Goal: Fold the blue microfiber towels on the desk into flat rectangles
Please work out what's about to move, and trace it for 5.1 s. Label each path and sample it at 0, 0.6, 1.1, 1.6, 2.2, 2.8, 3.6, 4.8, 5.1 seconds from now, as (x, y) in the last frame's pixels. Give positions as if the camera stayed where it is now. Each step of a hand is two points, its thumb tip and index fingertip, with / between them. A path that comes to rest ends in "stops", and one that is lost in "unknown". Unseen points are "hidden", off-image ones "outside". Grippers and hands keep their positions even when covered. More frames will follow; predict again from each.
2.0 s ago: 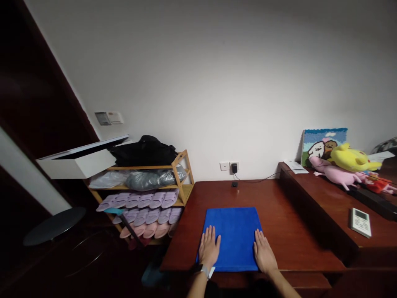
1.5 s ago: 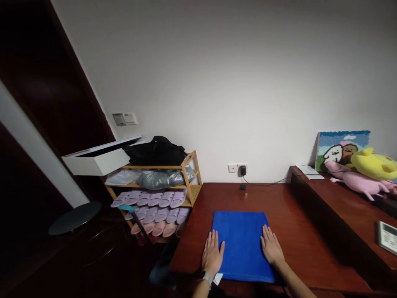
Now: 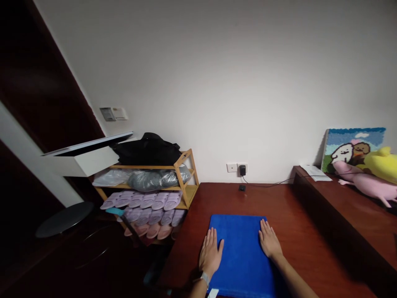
left hand: (222, 240)/(214, 229) (259, 230)/(256, 219) (219, 222)/(215, 213) (220, 222)/(216, 213) (253, 225)/(253, 214) (213, 224)/(210, 216) (223, 252)/(218, 238) (203, 292)/(207, 293) (201, 291)/(206, 291)
right hand: (259, 230)/(261, 221) (260, 232)/(260, 222) (260, 230)/(261, 221) (258, 225)/(260, 216) (259, 225)/(260, 216) (258, 225)/(260, 216) (263, 253)/(265, 239) outside/(274, 292) outside/(272, 293)

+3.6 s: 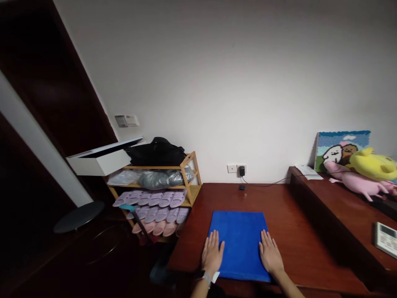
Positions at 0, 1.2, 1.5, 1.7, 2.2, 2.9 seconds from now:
left hand: (224, 243)/(219, 232) (206, 274)/(209, 275) (205, 274)/(209, 274) unknown
right hand: (260, 244)/(262, 233) (278, 286)/(268, 276) (273, 280)/(267, 276) unknown

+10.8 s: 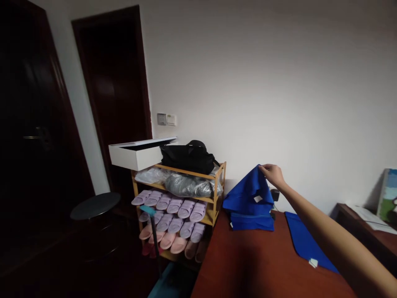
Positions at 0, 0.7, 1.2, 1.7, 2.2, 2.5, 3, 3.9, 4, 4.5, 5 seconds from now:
blue microfiber towel: (249, 194) outside outside outside outside outside outside outside outside outside (312, 252)
right hand: (259, 164)/(259, 169) outside outside unknown

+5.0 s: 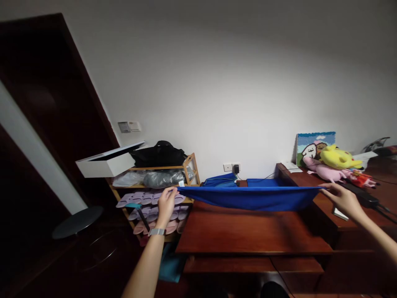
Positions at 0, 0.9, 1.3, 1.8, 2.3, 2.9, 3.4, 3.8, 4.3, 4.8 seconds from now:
blue microfiber towel: (249, 198) (245, 229) stops
left hand: (176, 189)/(176, 190) (191, 245)/(192, 244) (203, 216)/(205, 213) (212, 212)/(210, 205) (209, 212)/(208, 205) (209, 213)/(208, 205) stops

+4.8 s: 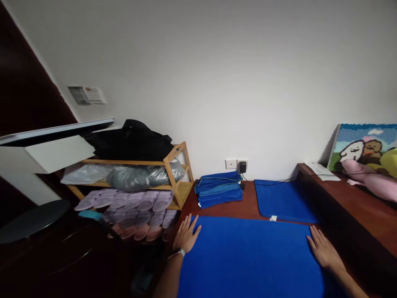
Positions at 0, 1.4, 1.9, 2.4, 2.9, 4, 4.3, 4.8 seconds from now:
right hand: (308, 239)/(310, 228) (307, 239)/(307, 224) (254, 228)/(256, 217) (274, 235)/(276, 223) (302, 234)/(305, 224) (321, 269)/(320, 252) (320, 267)/(322, 251) (322, 272)/(323, 255)

